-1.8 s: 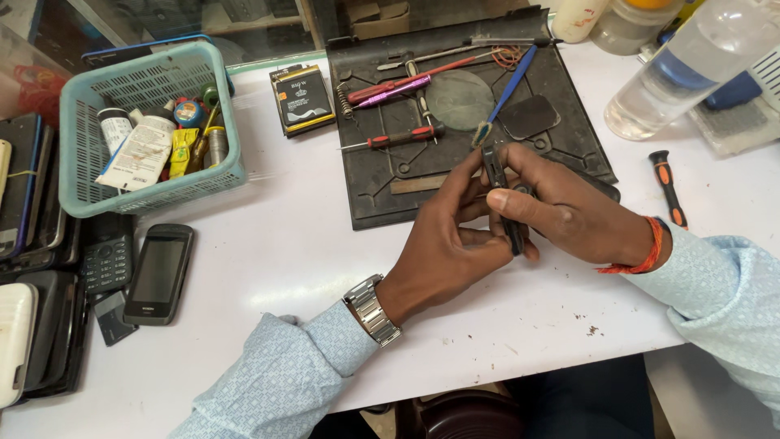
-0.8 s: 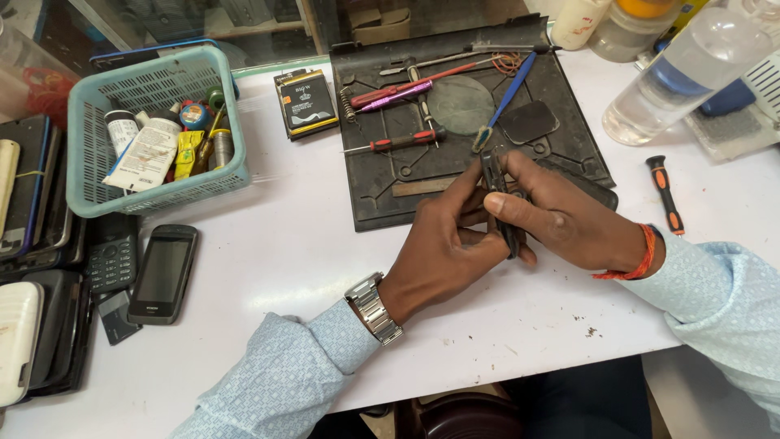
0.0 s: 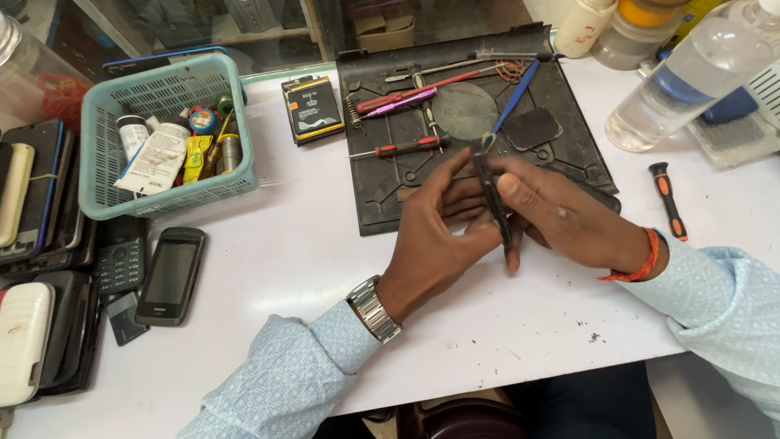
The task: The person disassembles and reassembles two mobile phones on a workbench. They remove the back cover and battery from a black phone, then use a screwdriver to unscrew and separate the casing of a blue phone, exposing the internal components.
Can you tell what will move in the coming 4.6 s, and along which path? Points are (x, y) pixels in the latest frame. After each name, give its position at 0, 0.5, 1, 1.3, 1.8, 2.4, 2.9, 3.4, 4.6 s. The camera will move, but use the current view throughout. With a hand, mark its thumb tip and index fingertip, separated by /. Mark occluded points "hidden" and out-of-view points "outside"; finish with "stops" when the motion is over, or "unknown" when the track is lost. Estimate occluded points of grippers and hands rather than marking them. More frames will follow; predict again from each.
black keypad phone: (492, 200) (478, 189) (486, 196) (491, 204) (491, 204) (473, 191) (481, 197) (478, 194) (459, 177)
thin black pry card with gold lettering: (531, 129) (531, 129) (531, 129) (531, 129) (531, 129) (531, 129) (538, 128) (587, 92) (524, 191)
left hand: (506, 226)/(478, 150) (490, 216)/(447, 131) (489, 216)/(460, 137) (499, 222)/(471, 142) (497, 225)/(472, 148) (475, 203)/(454, 136) (484, 211)/(459, 143) (477, 201)/(453, 144) (462, 191)/(425, 136)
right hand: (506, 182)/(468, 178) (517, 158)/(506, 139) (498, 180)/(498, 153) (506, 177)/(494, 138) (498, 216)/(484, 144) (575, 94)/(579, 60) (533, 146)/(539, 100) (601, 54)/(599, 74) (500, 193)/(502, 177)

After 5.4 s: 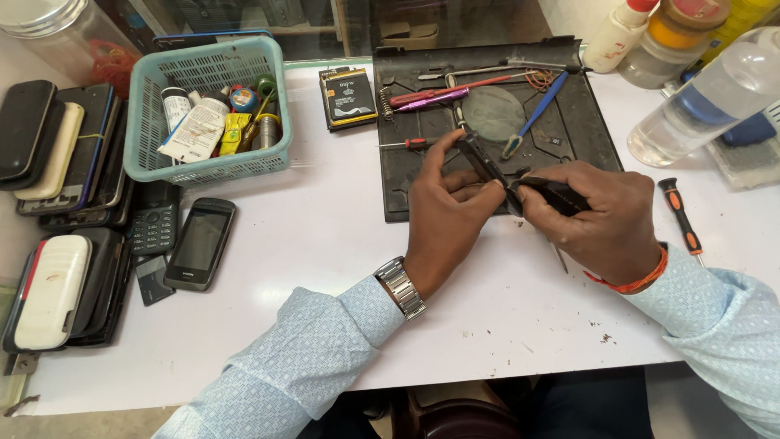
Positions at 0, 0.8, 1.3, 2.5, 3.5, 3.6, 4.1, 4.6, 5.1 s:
black keypad phone: (489, 171) (483, 162) (490, 170) (487, 166) (482, 166) (481, 167) (478, 164) (474, 163) (474, 176)
thin black pry card with gold lettering: (555, 195) (537, 208) (554, 184) (566, 153) (547, 181) (546, 181) (539, 184) (537, 184) (546, 172)
left hand: (497, 186)/(462, 131) (493, 180)/(456, 131) (500, 185)/(461, 131) (492, 182)/(453, 131) (493, 182)/(452, 133) (492, 182)/(452, 134) (492, 181)/(452, 133) (490, 180)/(453, 135) (491, 163)/(481, 146)
right hand: (525, 190)/(530, 178) (511, 201)/(516, 188) (531, 185)/(538, 174) (544, 161)/(547, 148) (526, 179)/(552, 181) (526, 179)/(550, 181) (521, 182)/(545, 181) (514, 183)/(532, 172) (515, 189)/(520, 195)

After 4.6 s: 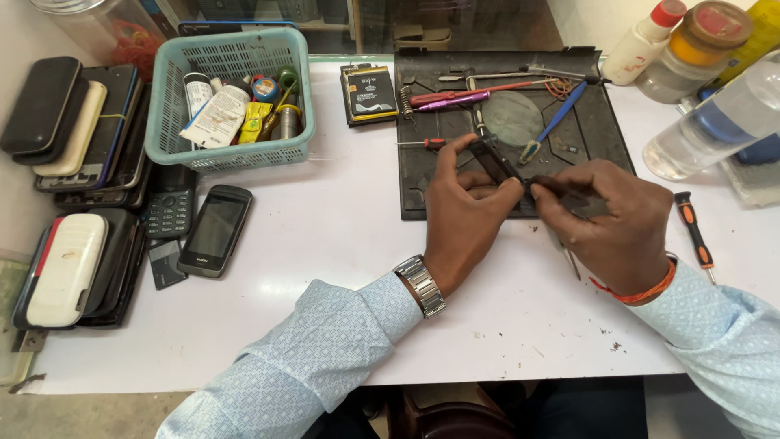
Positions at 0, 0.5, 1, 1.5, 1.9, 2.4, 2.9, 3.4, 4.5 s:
black keypad phone: (496, 165) (496, 177) (494, 181) (489, 179) (489, 178) (492, 176) (498, 176) (502, 175) (503, 169)
thin black pry card with gold lettering: (561, 189) (569, 178) (563, 184) (559, 185) (555, 191) (563, 192) (571, 198) (577, 198) (579, 192)
left hand: (512, 183)/(476, 136) (515, 166)/(504, 149) (496, 161)/(503, 165) (491, 157)/(496, 161) (492, 158)/(497, 163) (492, 156)/(498, 160) (494, 158)/(505, 159) (501, 159)/(510, 162) (542, 205)/(509, 154)
right hand: (537, 187)/(557, 177) (536, 193)/(540, 200) (531, 199)/(541, 212) (528, 197)/(528, 200) (523, 201)/(528, 207) (526, 195)/(527, 201) (535, 194)/(535, 198) (539, 193)/(541, 195) (540, 188)/(548, 187)

